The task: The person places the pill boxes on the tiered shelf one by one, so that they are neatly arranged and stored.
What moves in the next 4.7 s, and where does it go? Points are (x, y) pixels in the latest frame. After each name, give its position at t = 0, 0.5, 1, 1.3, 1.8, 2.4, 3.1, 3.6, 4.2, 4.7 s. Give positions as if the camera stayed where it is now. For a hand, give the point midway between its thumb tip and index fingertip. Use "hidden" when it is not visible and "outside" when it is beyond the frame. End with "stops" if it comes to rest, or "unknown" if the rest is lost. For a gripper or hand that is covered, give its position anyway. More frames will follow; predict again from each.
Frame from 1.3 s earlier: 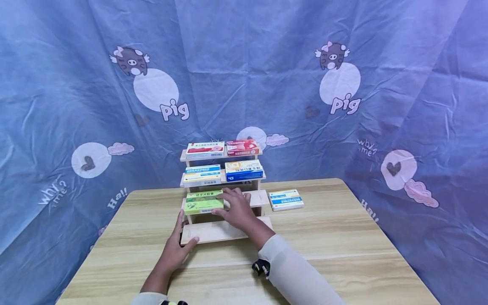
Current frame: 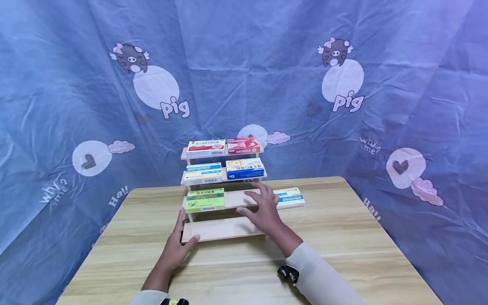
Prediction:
right hand: (244, 202) (255, 200) (270, 193) (277, 192) (287, 191) (293, 191) (301, 196) (302, 195) (302, 199) (301, 200)

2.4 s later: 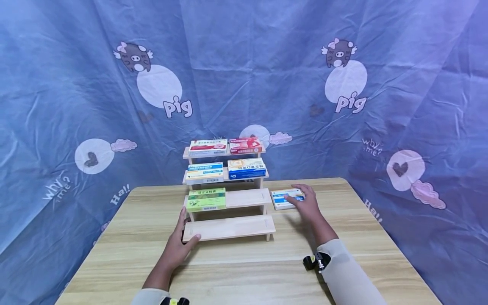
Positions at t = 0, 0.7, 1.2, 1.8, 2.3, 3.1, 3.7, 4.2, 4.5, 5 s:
white pill box with blue stripe: (288, 197) (288, 198) (288, 198) (288, 198) (288, 198) (288, 198) (289, 195) (289, 191) (291, 189) (295, 184)
right hand: (295, 192) (303, 197) (304, 196) (303, 200) (303, 201) (302, 201) (303, 196) (303, 194) (306, 193) (310, 190)

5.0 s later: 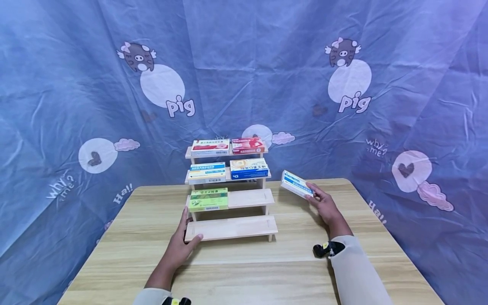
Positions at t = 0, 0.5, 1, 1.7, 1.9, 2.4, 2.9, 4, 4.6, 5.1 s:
white pill box with blue stripe: (297, 185) (296, 180) (299, 174) (296, 169) (292, 168) (282, 174) (268, 187) (256, 198) stops
right hand: (313, 190) (312, 186) (315, 180) (314, 176) (311, 176) (300, 180) (287, 191) (272, 201) stops

